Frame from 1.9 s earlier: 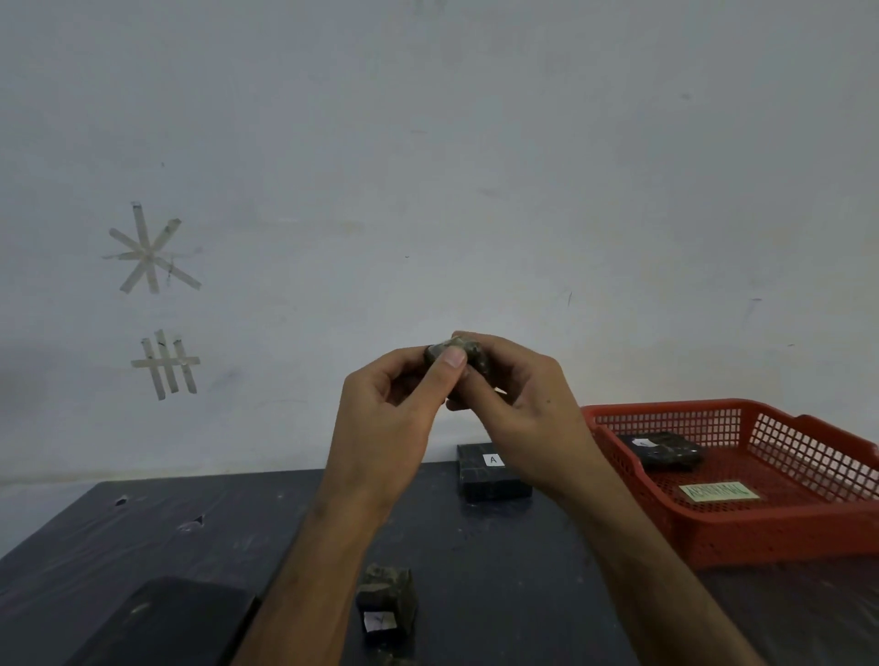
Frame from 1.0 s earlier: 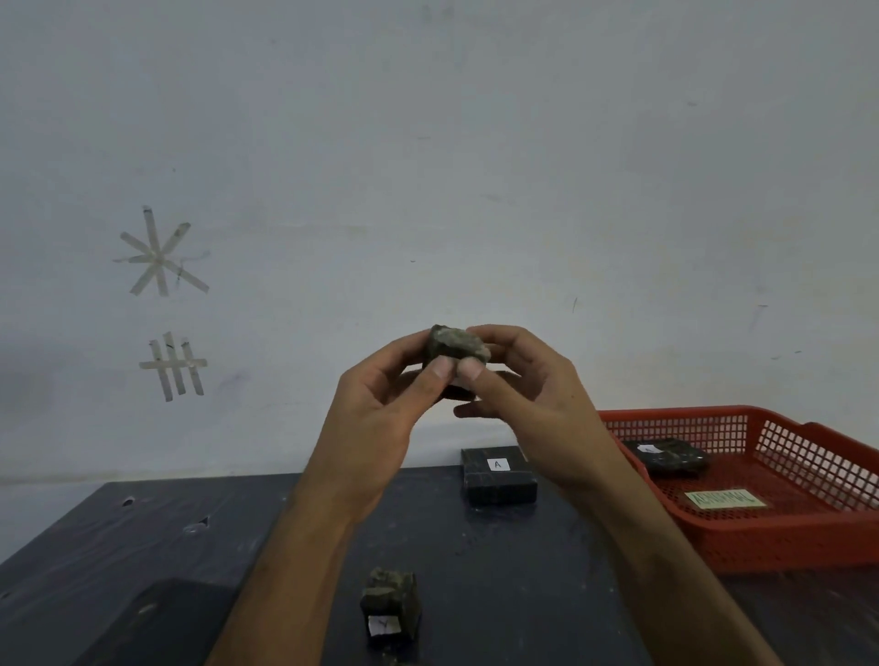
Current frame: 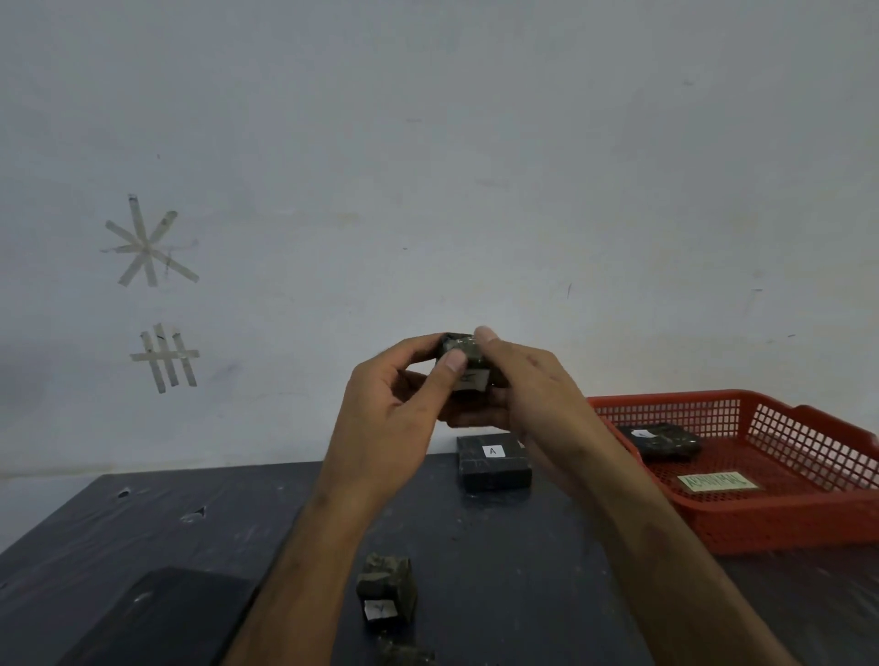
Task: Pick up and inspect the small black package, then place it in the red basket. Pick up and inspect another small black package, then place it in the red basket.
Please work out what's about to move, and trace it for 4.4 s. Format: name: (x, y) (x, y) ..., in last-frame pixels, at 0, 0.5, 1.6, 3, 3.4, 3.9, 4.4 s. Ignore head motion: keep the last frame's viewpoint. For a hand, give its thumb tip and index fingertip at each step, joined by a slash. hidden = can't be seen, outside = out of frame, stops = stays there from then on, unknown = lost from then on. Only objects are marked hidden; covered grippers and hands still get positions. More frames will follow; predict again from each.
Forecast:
small black wrapped package with white label: (466, 363) (510, 367) (700, 436) stops
small black wrapped package labelled A: hidden hidden hidden outside (484, 415) (476, 348) (484, 344)
left hand: (452, 355)/(464, 342) (492, 355)/(485, 355) (688, 478)/(659, 480) outside/(465, 646) (460, 395)/(468, 393) (434, 326)/(469, 336) (460, 337)/(470, 336)
right hand: (480, 333)/(441, 356) (506, 373)/(515, 364) (702, 428)/(708, 429) outside (496, 392)/(477, 408) (479, 315)/(453, 344) (477, 321)/(490, 384)

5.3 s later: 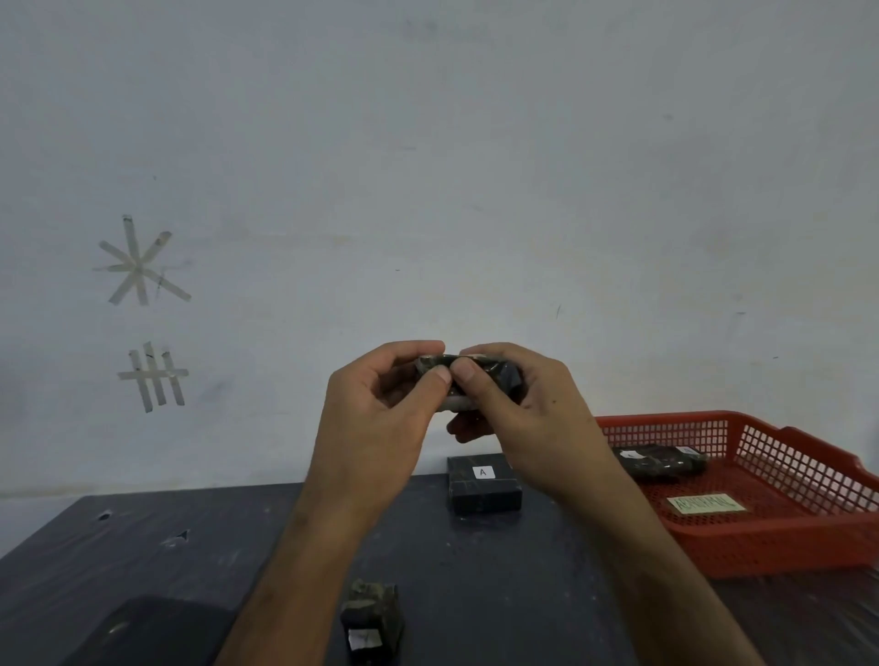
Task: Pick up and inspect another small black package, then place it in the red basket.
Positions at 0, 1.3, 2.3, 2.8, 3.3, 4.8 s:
small black wrapped package labelled A: (470, 382) (463, 369) (440, 365) (455, 362) (450, 344) (491, 397)
left hand: (438, 370)/(444, 349) (445, 381)/(442, 337) (407, 364)/(419, 342) (447, 371)/(454, 340) (451, 385)/(435, 319) (501, 418)/(471, 366)
right hand: (462, 364)/(453, 368) (463, 362)/(469, 335) (464, 368)/(457, 350) (472, 370)/(457, 338) (483, 367)/(463, 325) (482, 395)/(481, 361)

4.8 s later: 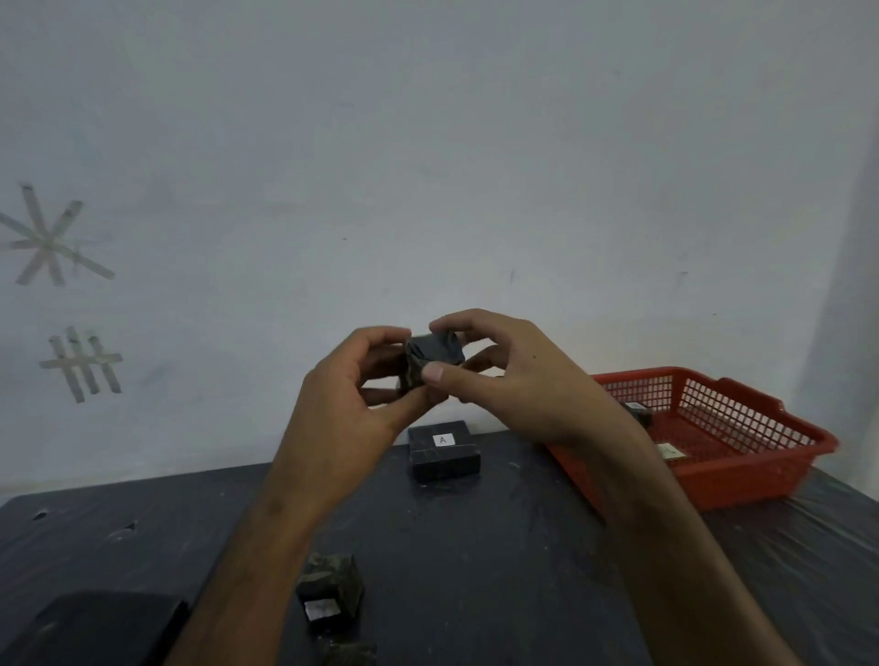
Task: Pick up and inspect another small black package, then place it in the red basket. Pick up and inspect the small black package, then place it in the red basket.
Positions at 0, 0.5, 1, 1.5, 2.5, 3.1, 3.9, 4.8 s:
small black wrapped package labelled A: (431, 363) (557, 369) (691, 391) (660, 410) stops
small black wrapped package labelled A: hidden hidden hidden hidden outside (355, 467) (367, 340) (367, 342)
left hand: (441, 382)/(413, 333) (545, 358)/(555, 357) (640, 452)/(616, 436) (619, 447)/(601, 468) outside (347, 465)/(348, 444) (350, 340)/(353, 321) (351, 346)/(356, 321)
right hand: (423, 361)/(424, 327) (583, 396)/(567, 327) (699, 412)/(696, 381) (673, 414)/(667, 387) outside (362, 489)/(357, 442) (377, 341)/(375, 336) (383, 335)/(382, 321)

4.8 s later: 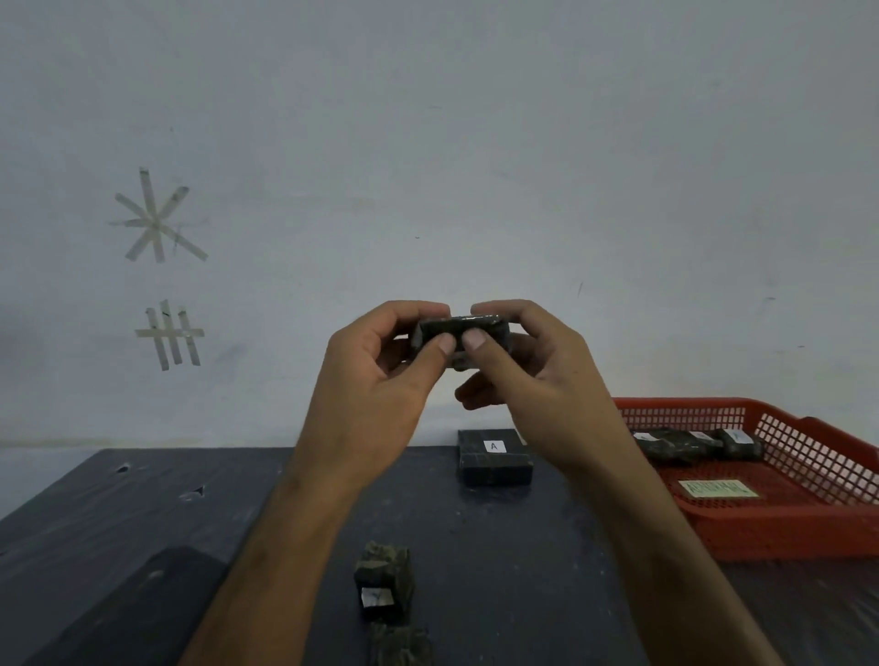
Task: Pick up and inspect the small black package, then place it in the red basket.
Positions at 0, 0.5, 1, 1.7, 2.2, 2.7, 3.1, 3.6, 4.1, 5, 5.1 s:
small black wrapped package labelled A: (460, 339) (466, 342) (460, 349) (472, 341) (468, 351) (452, 338) (462, 330) (466, 349) (462, 350) (650, 378) (679, 376)
left hand: (441, 342)/(448, 318) (440, 338)/(447, 314) (445, 350)/(447, 321) (452, 348)/(456, 316) (457, 345)/(456, 321) (440, 335)/(434, 303) (455, 368)/(427, 271) (463, 354)/(460, 316) (452, 356)/(452, 312) (586, 352)/(611, 368) (623, 354)/(639, 369)
right hand: (474, 334)/(471, 320) (476, 340)/(465, 327) (468, 341)/(471, 328) (481, 340)/(488, 319) (461, 359)/(443, 313) (462, 346)/(456, 310) (477, 321)/(464, 296) (486, 316)/(446, 334) (470, 331)/(444, 345) (664, 397)/(657, 342) (696, 407)/(693, 342)

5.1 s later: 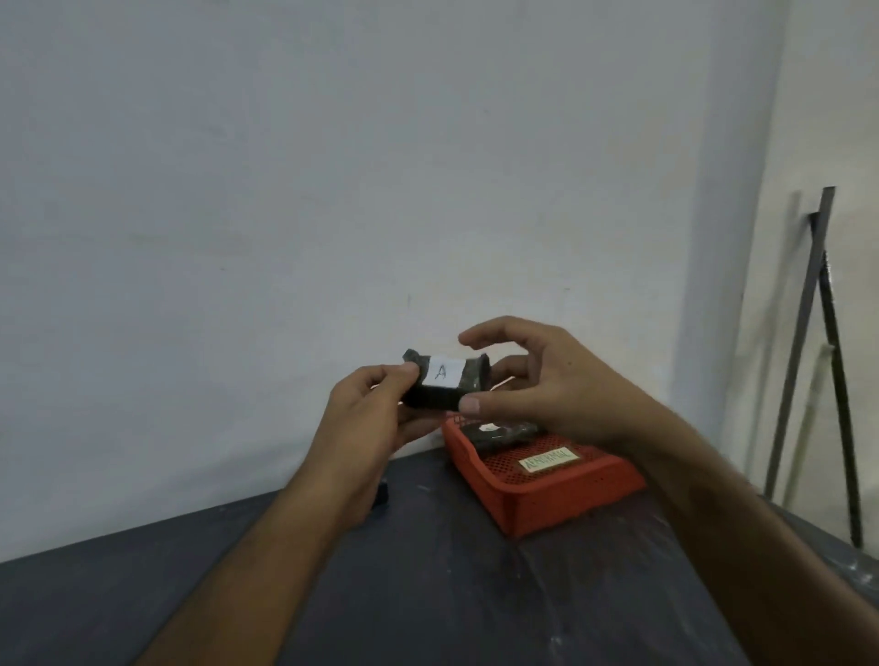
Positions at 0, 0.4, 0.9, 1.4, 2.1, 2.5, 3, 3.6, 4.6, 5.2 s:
small black wrapped package labelled A: (445, 380) (554, 400) (579, 425) hidden hidden hidden (537, 431) stops
small black wrapped package labelled A: hidden hidden hidden hidden outside outside (184, 421) (243, 398) stops
left hand: (411, 365)/(429, 376) (502, 459)/(493, 444) (506, 477)/(494, 465) (484, 485)/(473, 478) outside outside (159, 422)/(154, 382) (219, 403)/(212, 371) (201, 405)/(223, 377) (227, 438)/(222, 366)
right hand: (461, 406)/(459, 346) (572, 408)/(562, 386) (594, 425)/(581, 417) (522, 421)/(523, 408) outside outside (188, 431)/(202, 387) (248, 385)/(238, 404) (249, 399)/(251, 383) (267, 379)/(258, 389)

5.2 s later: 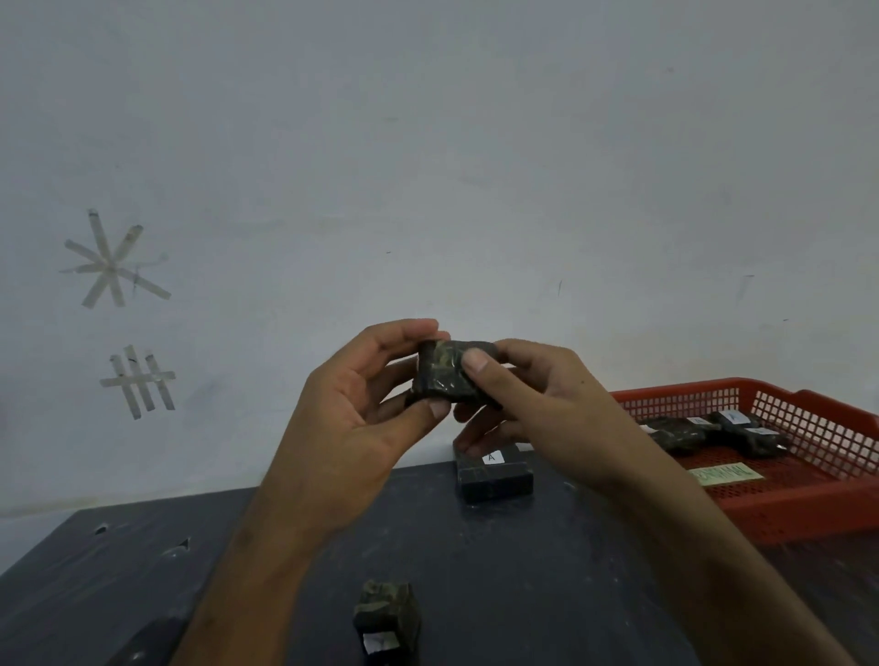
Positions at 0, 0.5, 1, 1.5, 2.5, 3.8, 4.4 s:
small black wrapped package labelled A: (455, 372) (460, 377) (448, 371) (447, 375) (437, 365) (451, 372) (453, 382)
left hand: (436, 411)/(435, 340) (451, 384)/(454, 359) (458, 402)/(435, 337) (438, 386)/(433, 347) (432, 371)/(443, 341) (471, 402)/(455, 333) (428, 355)/(451, 358)
right hand: (476, 356)/(456, 366) (472, 372)/(461, 365) (467, 366)/(462, 357) (461, 381)/(462, 348) (461, 368)/(453, 337) (459, 359)/(441, 363) (469, 374)/(454, 354)

